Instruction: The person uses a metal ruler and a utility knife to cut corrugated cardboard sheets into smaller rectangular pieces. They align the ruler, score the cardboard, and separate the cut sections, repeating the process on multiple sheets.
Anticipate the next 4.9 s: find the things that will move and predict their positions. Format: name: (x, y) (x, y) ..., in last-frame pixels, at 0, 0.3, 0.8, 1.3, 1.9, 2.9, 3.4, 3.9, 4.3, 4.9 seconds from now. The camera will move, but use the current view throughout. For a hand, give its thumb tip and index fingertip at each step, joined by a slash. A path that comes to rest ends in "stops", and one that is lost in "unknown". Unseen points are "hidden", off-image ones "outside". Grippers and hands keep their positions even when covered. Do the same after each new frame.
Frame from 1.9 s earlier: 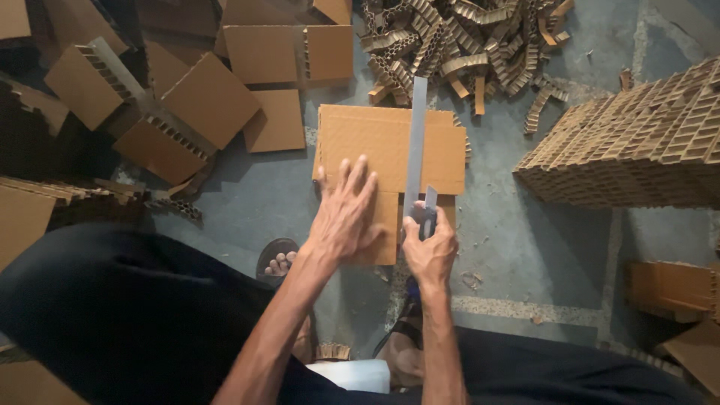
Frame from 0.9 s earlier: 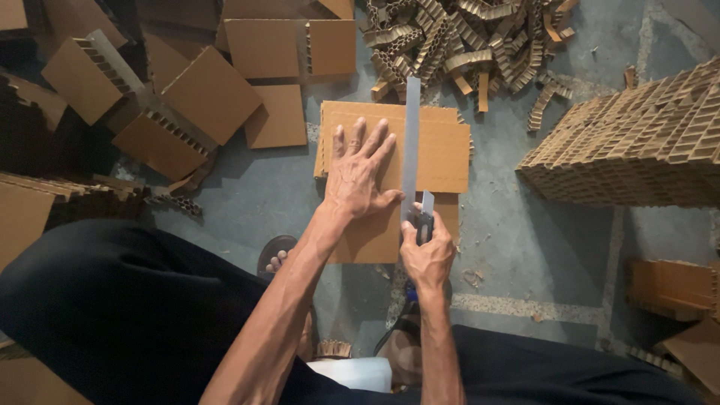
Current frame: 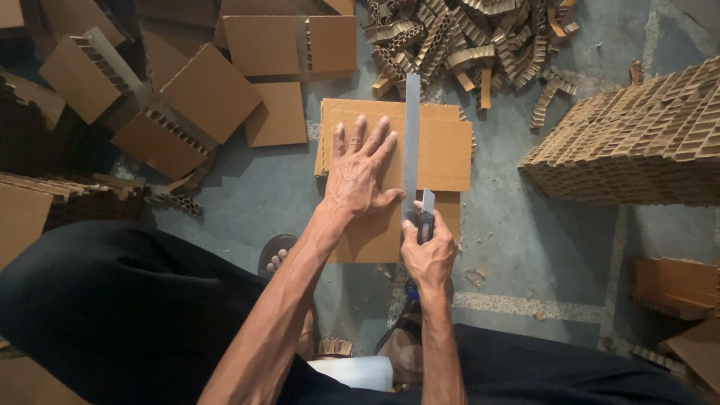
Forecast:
metal ruler: (411, 159) (411, 159) (411, 159) (410, 162) (406, 173) (408, 167) (416, 166) (449, 167) stops
black and blue utility knife: (425, 226) (425, 226) (425, 225) (424, 226) (421, 161) (423, 200) (435, 218) (453, 203) (430, 155) (426, 146)
left hand: (399, 200)/(391, 134) (398, 201)/(406, 136) (399, 202)/(405, 138) (394, 194)/(409, 131) (400, 198)/(408, 137) (400, 198)/(407, 134) (400, 201)/(400, 130) (381, 287)/(383, 179) stops
right hand: (406, 222)/(419, 205) (407, 222)/(419, 205) (407, 222)/(418, 204) (404, 225)/(418, 209) (419, 156)/(428, 136) (422, 200)/(421, 188) (411, 216)/(419, 216) (445, 192)/(463, 171) (426, 149)/(429, 135) (422, 139)/(425, 129)

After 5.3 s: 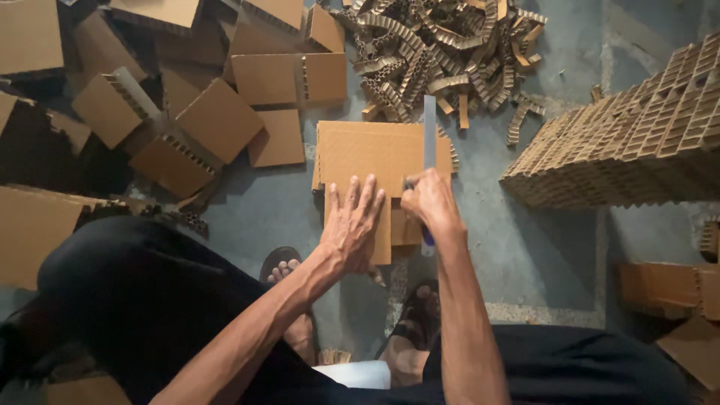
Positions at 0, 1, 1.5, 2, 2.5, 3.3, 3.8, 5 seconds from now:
metal ruler: (429, 175) (439, 187) (432, 178) (448, 176) stops
black and blue utility knife: (415, 202) (457, 243) (442, 214) stops
L-shaped honeycomb cardboard sheet: (377, 180) (355, 170) (350, 162) (371, 208) (380, 220) (367, 242) (378, 263) (415, 260)
left hand: (364, 266)/(380, 186) (310, 210)/(303, 203) (338, 215)/(331, 204) (328, 209)/(323, 183) (358, 242)/(348, 211) (360, 282)/(368, 233) (392, 304)/(392, 277) (374, 297)/(393, 256)
right hand: (411, 191)/(408, 187) (417, 244)/(436, 233) (431, 206)/(438, 194) (474, 236)/(464, 203) (442, 192)/(424, 190) (383, 245)/(386, 212) (386, 218)/(418, 238) (636, 209)/(558, 214)

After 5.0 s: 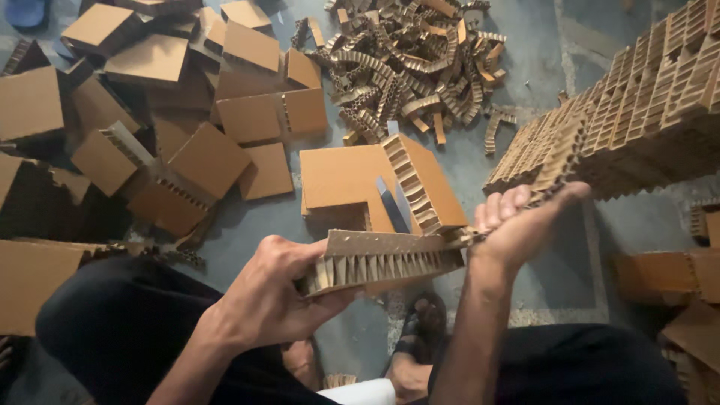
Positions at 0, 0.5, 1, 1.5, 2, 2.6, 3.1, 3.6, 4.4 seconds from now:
L-shaped honeycomb cardboard sheet: (385, 256) (380, 258) (359, 265) (359, 274) (337, 326) (386, 247) (382, 253) (368, 273) (353, 266)
long honeycomb cardboard strip: (540, 191) (554, 207) (498, 15) hidden hidden hidden hidden hidden hidden
short honeycomb cardboard strip: hidden hidden (461, 220) (477, 216) (466, 115) hidden hidden hidden hidden
short honeycomb cardboard strip: hidden hidden hidden hidden hidden hidden hidden (383, 255) (472, 284)
left hand: (352, 295)/(366, 256) (341, 295)/(355, 259) (317, 297)/(323, 257) (323, 302)/(330, 278) (330, 328)/(340, 295) (368, 264)/(351, 218) (368, 288)/(369, 258) (380, 268)/(366, 282) (342, 286)/(331, 212)
right hand: (588, 196)/(523, 209) (583, 238)/(520, 216) (536, 190)/(495, 174) (449, 203)/(451, 210) (489, 173)/(539, 144) (407, 244)/(413, 221) (417, 221)/(399, 209) (390, 254)/(394, 239) (442, 247)/(447, 248)

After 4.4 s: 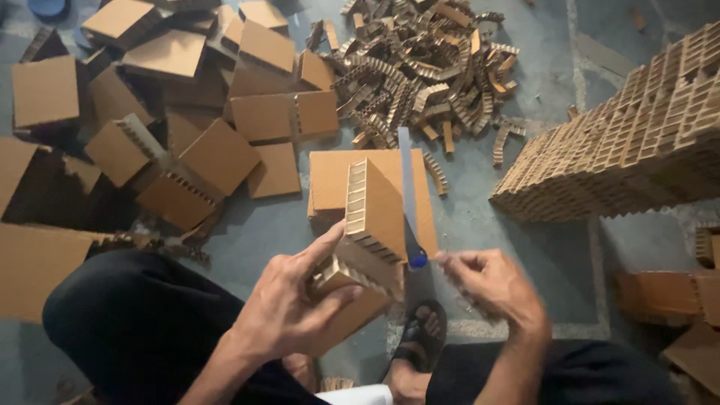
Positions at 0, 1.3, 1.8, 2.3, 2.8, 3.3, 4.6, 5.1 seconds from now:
black and blue utility knife: (412, 243) (397, 212) (379, 183) (380, 181) (381, 177) (382, 216) (422, 272) (390, 326)
L-shaped honeycomb cardboard sheet: (358, 270) (172, 114) stops
stack of L-shaped cardboard sheets: (377, 194) (377, 194) (377, 194) (377, 194) (377, 194) (377, 194) (386, 203) (389, 213)
left hand: (353, 291)/(345, 216) (361, 230)/(356, 164) (350, 216)/(360, 156) (350, 219)/(360, 156) (354, 219)/(359, 155) (355, 219)/(358, 156) (347, 224)/(360, 158) (343, 219)/(367, 163)
right hand: (449, 256)/(453, 258) (401, 222)/(411, 206) (384, 184)/(394, 172) (385, 189)/(392, 173) (385, 178)/(384, 177) (389, 225)/(390, 212) (398, 277)/(442, 257) (401, 298)/(400, 295)

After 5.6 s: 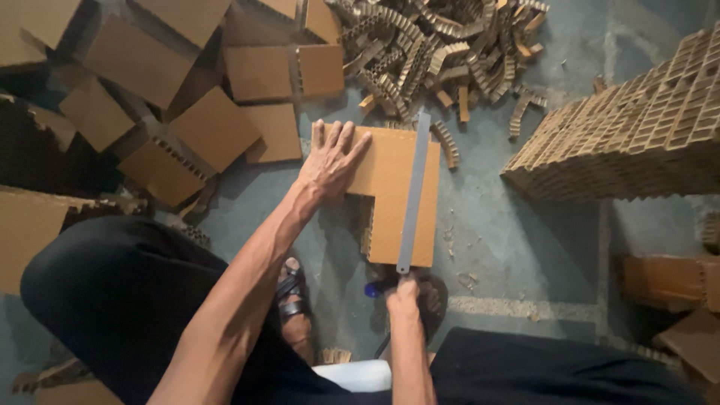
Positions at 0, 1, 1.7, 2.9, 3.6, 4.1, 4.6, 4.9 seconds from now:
metal ruler: (414, 192) (414, 192) (418, 183) (382, 202) stops
black and blue utility knife: (386, 288) (424, 269) (399, 209) (386, 272) stops
left hand: (340, 190)/(367, 132) (351, 192)/(371, 127) (360, 211)/(372, 139) (366, 224)/(379, 143) stops
right hand: (414, 263)/(403, 258) (429, 238)/(444, 252) (395, 200)/(407, 180) (374, 267)/(388, 250) (375, 264)/(382, 246) stops

